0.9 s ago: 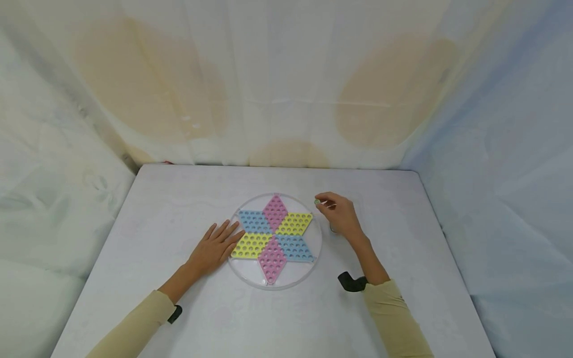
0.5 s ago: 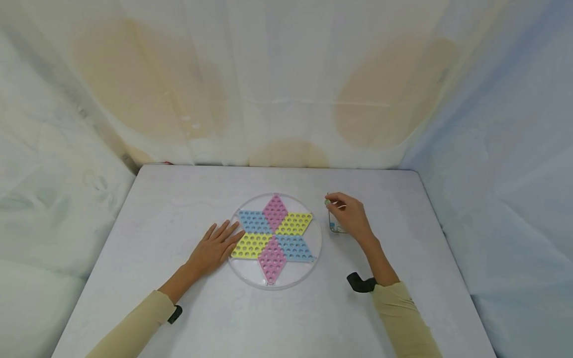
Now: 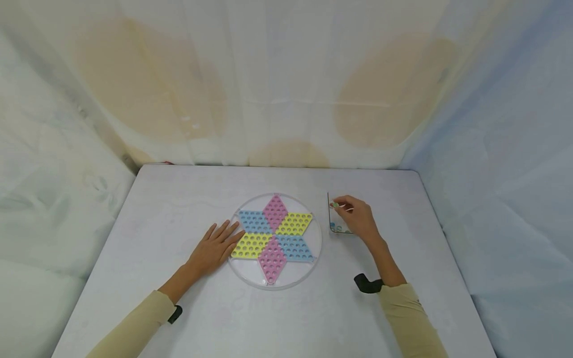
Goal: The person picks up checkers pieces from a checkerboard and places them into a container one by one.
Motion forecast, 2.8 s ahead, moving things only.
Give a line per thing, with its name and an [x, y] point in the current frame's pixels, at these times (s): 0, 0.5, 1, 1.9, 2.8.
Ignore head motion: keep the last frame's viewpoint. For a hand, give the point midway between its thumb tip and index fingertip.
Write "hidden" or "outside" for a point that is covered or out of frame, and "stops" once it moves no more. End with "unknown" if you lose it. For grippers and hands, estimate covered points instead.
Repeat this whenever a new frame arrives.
pale glass checkers marble: [335, 205] [338, 211] [339, 216] [338, 220] hidden
right hand: [339, 205] [342, 212] [342, 215] stops

